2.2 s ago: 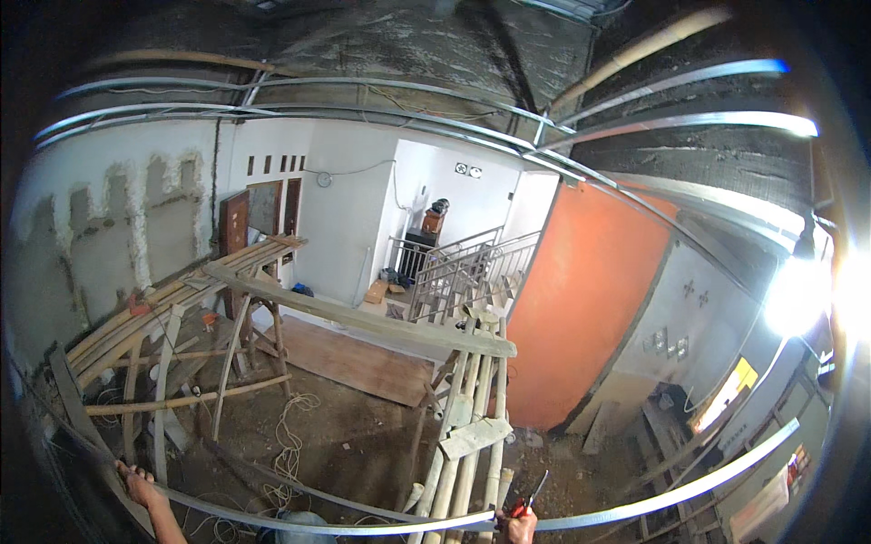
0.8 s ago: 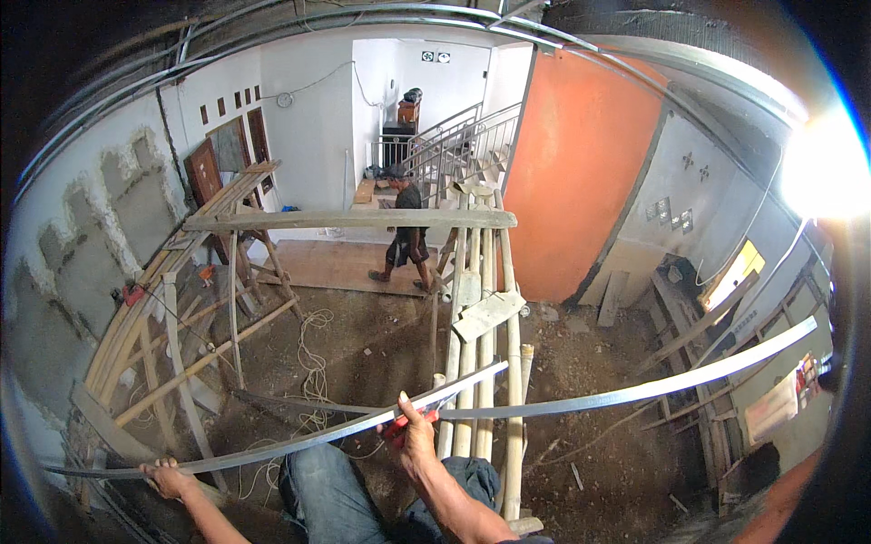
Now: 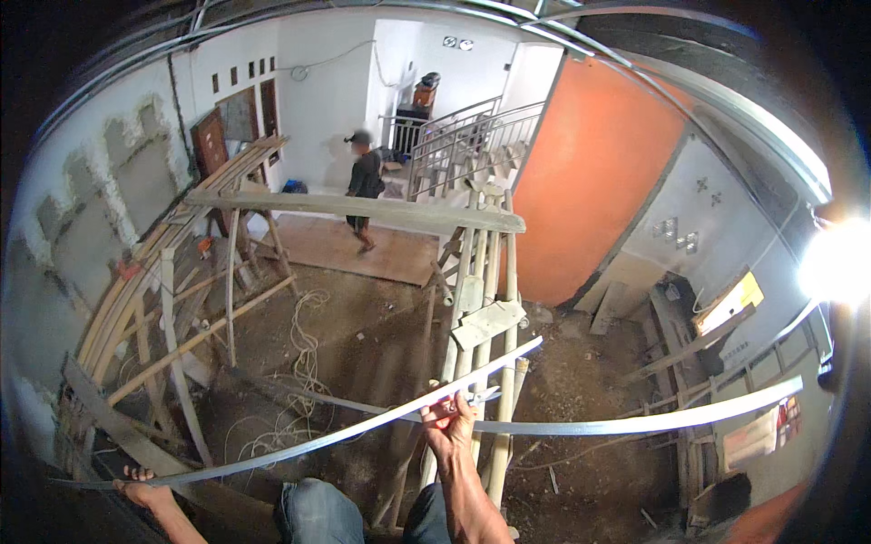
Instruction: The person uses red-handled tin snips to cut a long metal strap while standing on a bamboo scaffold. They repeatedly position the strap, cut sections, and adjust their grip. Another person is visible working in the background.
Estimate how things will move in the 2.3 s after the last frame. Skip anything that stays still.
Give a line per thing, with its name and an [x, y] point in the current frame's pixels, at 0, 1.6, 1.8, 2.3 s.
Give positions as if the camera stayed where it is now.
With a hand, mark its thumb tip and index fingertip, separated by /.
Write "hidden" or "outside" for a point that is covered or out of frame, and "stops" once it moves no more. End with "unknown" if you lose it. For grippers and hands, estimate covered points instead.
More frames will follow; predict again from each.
long silver metal channel: [302, 447] [296, 178] [285, 120] [274, 12]
red-handled tin snips: [460, 403] [562, 12] [516, 5] outside
left hand: [116, 482]/[126, 465] [109, 473]/[113, 454] [96, 435]/[102, 408] [81, 146]/[114, 152]
right hand: [461, 391]/[455, 389] [523, 1]/[525, 20] outside/[477, 10] outside

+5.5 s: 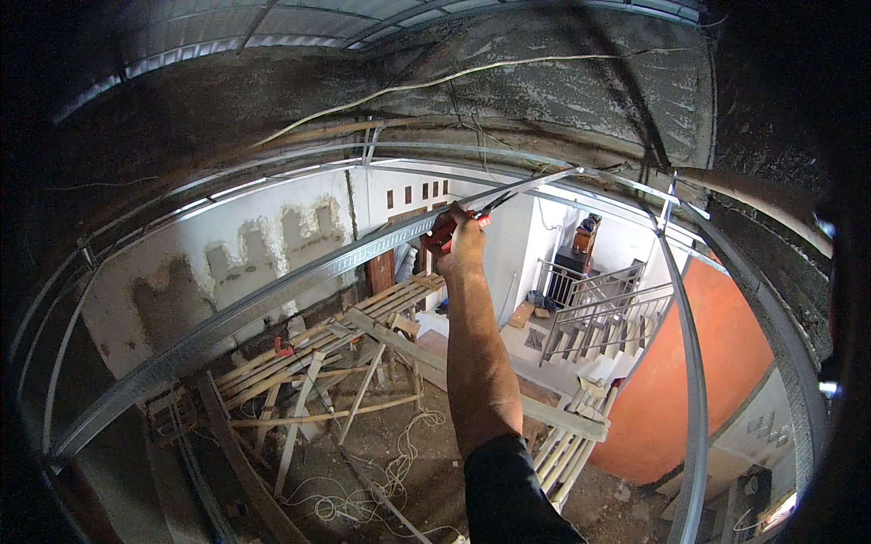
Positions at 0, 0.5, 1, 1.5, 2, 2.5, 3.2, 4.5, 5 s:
long silver metal channel: [279, 292] [280, 304] [284, 307] [286, 311] [287, 314] stops
red-handled tin snips: [474, 219] [477, 222] [482, 222] [483, 223] [480, 225] [482, 225] [484, 221] [493, 221] [493, 217]
right hand: [452, 205]/[447, 210] [458, 207]/[455, 212] [460, 211]/[455, 217] [464, 208]/[461, 216] [462, 214]/[456, 222] [463, 213]/[456, 221] [461, 212]/[459, 217] [470, 205]/[472, 214] [470, 207]/[470, 208]

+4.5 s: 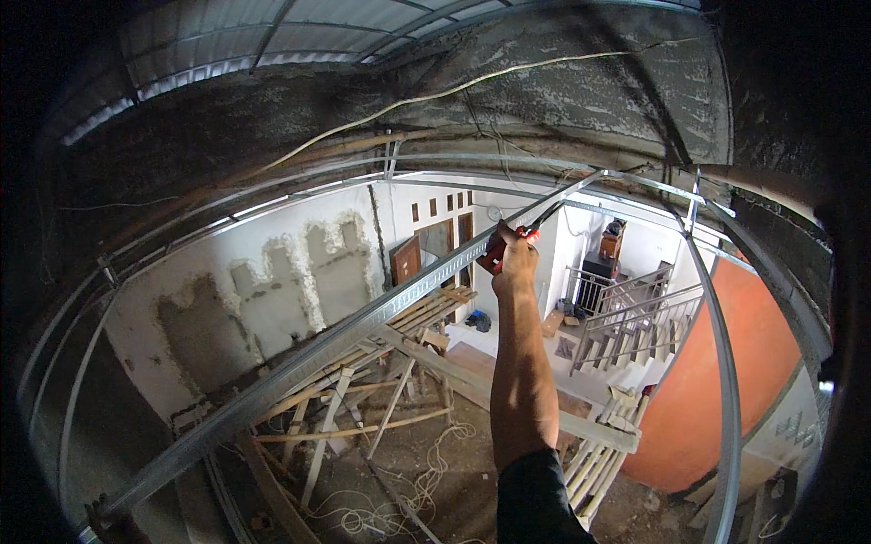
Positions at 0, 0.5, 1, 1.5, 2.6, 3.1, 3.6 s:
long silver metal channel: [320, 348] [318, 346] [313, 350] [327, 339] [315, 327] [290, 282] [247, 324]
red-handled tin snips: [524, 235] [523, 231] [526, 231] [539, 218] [535, 223] [529, 210] [524, 218]
left hand: [90, 516]/[93, 503] [88, 509]/[90, 493] [93, 505]/[79, 492] unknown
right hand: [499, 220]/[501, 229] [498, 221]/[498, 222] [505, 217]/[504, 223] [522, 207]/[512, 214] [518, 210]/[508, 216] [515, 195]/[504, 198] [497, 218]/[499, 223]

